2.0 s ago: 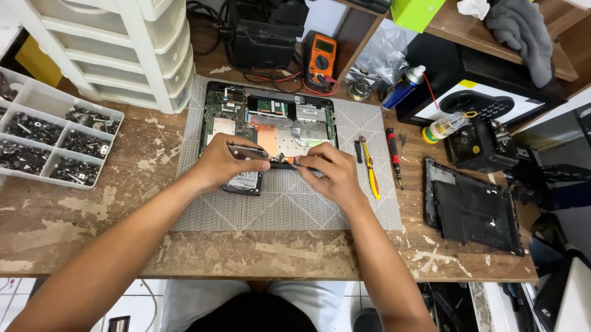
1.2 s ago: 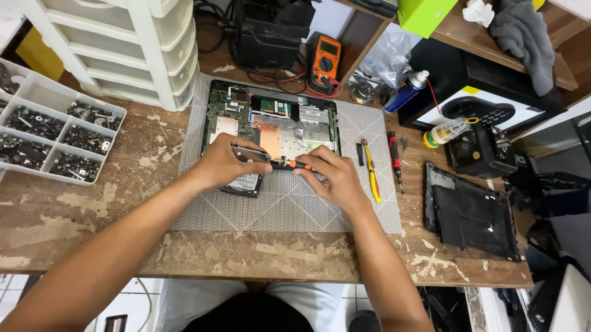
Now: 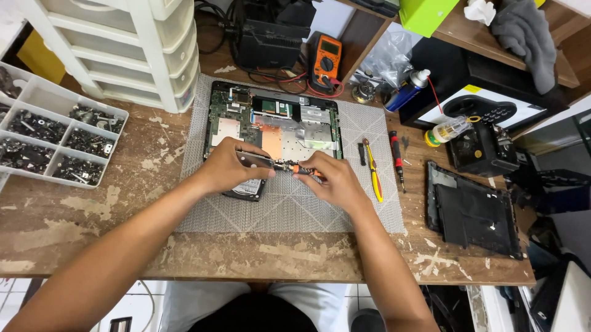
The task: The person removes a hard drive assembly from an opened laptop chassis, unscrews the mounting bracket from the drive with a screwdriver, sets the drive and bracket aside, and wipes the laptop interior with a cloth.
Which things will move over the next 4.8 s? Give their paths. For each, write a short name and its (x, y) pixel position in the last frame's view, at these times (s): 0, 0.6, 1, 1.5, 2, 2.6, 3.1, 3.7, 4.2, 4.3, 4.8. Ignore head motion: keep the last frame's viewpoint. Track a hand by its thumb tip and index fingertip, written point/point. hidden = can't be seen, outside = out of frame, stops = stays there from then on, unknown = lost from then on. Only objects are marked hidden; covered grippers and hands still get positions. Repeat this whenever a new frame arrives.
right hand: (296, 175)/(298, 167) (296, 177)/(298, 167) (294, 177)/(299, 168) (299, 172)/(304, 170) (296, 169)/(301, 169) (299, 174)/(307, 174) (296, 175)/(300, 174) (298, 177)/(297, 174) (296, 175)/(295, 171) (297, 177)/(293, 178) (295, 183)/(293, 185)

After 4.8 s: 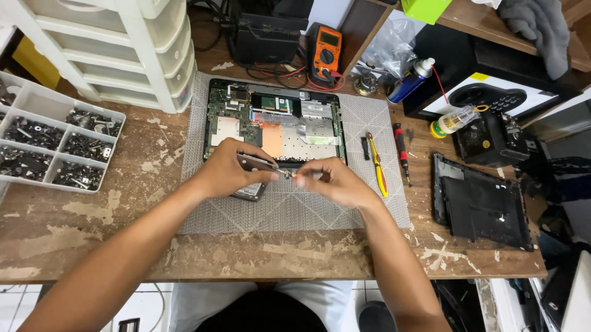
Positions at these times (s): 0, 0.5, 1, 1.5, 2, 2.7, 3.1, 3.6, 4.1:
silver laptop hard drive with bracket: (251, 178) (247, 176) (247, 175) (247, 177) (246, 176) (245, 179) (244, 174) (241, 173) (238, 175)
orange and black screwdriver: (305, 179) (305, 167) (304, 165) (301, 176) (303, 166) (300, 179) (300, 168) (296, 178) (295, 172)
left hand: (273, 177)/(276, 163) (273, 170)/(270, 144) (271, 171)/(267, 154) (270, 174)/(268, 157) (269, 169)/(267, 154) (268, 176)/(270, 161) (268, 171)/(265, 144) (263, 180)/(265, 161) (263, 174)/(263, 156)
right hand: (297, 181)/(295, 182) (302, 170)/(304, 171) (299, 168)/(298, 164) (299, 166)/(302, 188) (297, 169)/(298, 162) (298, 176)/(295, 190) (295, 172)/(292, 164) (294, 175)/(292, 190) (288, 182)/(292, 170)

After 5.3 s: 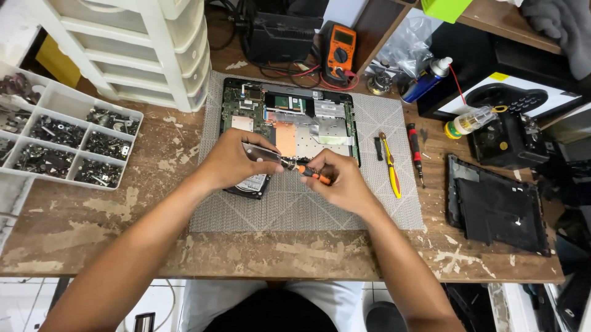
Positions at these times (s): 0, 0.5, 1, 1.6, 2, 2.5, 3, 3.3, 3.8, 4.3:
left hand: (279, 172)/(279, 154) (275, 174)/(276, 159) (277, 174)/(279, 156) (276, 170)/(273, 146) (274, 178)/(276, 160) (270, 171)/(271, 153) (271, 165)/(273, 151) (271, 166)/(272, 154) (273, 170)/(271, 152) (271, 157)/(275, 151)
right hand: (304, 184)/(307, 173) (304, 175)/(296, 178) (304, 178)/(300, 161) (306, 172)/(298, 164) (303, 176)/(288, 175) (296, 179)/(291, 170) (298, 171)/(297, 161) (296, 172)/(296, 161) stops

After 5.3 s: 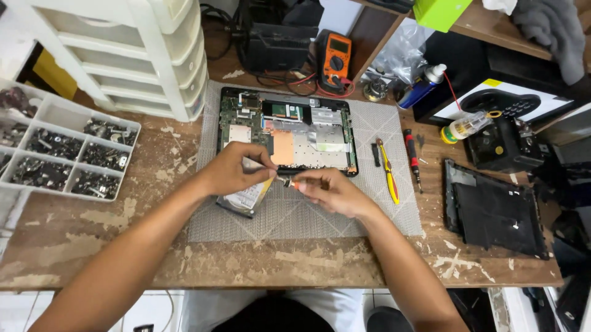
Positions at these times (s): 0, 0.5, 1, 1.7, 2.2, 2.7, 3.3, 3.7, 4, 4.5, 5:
silver laptop hard drive with bracket: (248, 188) (247, 182) (244, 183) (246, 185) (246, 184) (246, 184) (252, 184) (272, 179) (292, 169) (301, 173) (301, 178)
orange and black screwdriver: (305, 186) (302, 176) (295, 187) (302, 180) (301, 179) (301, 183) (307, 175) (321, 171) (324, 166) (336, 167) (338, 167)
left hand: (273, 176)/(274, 171) (269, 172)/(271, 159) (270, 178)/(272, 166) (273, 172)/(276, 161) (272, 172)/(273, 164) (271, 175)/(271, 167) (279, 174)/(279, 158) (290, 157)/(281, 141) (304, 146)/(298, 135) (303, 173)/(298, 161) (306, 179)/(303, 167)
right hand: (302, 188)/(291, 185) (297, 182)/(296, 170) (298, 179)/(294, 197) (296, 183)/(292, 174) (294, 183)/(291, 174) (295, 186)/(287, 182) (300, 176)/(291, 173) (304, 179)/(301, 173) (308, 172)/(306, 171) (312, 176)/(315, 170) (316, 178)/(329, 180)

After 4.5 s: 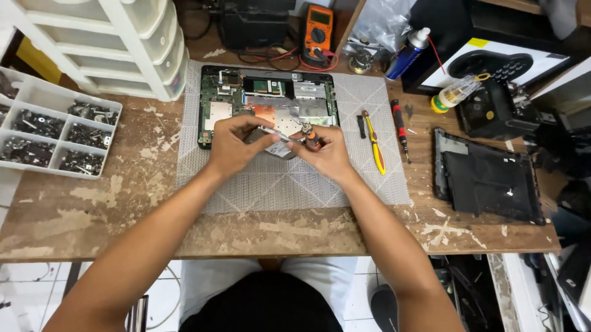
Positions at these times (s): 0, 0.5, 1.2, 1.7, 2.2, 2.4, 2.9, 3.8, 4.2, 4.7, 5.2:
left hand: (276, 142)/(271, 131) (281, 148)/(278, 137) (278, 149)/(269, 144) (279, 145)/(275, 136) (279, 146)/(278, 140) (279, 146)/(278, 139) (282, 150)/(275, 150) (289, 156)/(284, 150) (287, 148)/(284, 147) (276, 145)/(283, 145) (263, 142)/(283, 145)
right hand: (288, 146)/(290, 140) (291, 147)/(303, 148) (289, 143)/(300, 139) (289, 144)/(298, 136) (289, 147)/(293, 137) (290, 147)/(293, 138) (292, 148)/(296, 141) (295, 152)/(298, 148) stops

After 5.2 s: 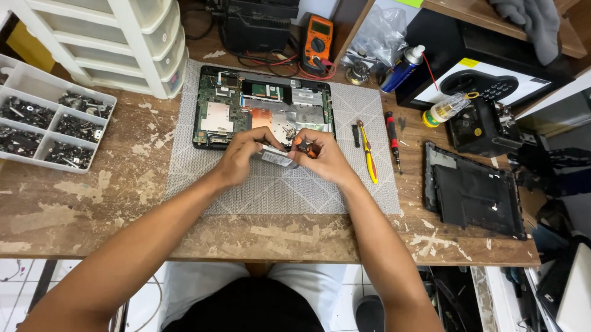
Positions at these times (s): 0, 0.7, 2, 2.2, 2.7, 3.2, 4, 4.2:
silver laptop hard drive with bracket: (275, 156) (276, 157) (254, 141) (255, 141) (257, 135) (256, 143) (253, 154) (254, 156)
left hand: (261, 145)/(280, 149) (264, 149)/(280, 152) (264, 122)/(253, 108) (260, 122)/(260, 119) (239, 108)/(270, 102) (275, 137)/(268, 121) (271, 149)/(266, 131) (272, 155)/(272, 143)
right hand: (291, 156)/(292, 154) (290, 154)/(295, 153) (277, 160)/(281, 159) (279, 159)/(284, 158) (285, 145)/(288, 144) (280, 150)/(283, 150) (304, 150)/(295, 140) (302, 152)/(291, 143)

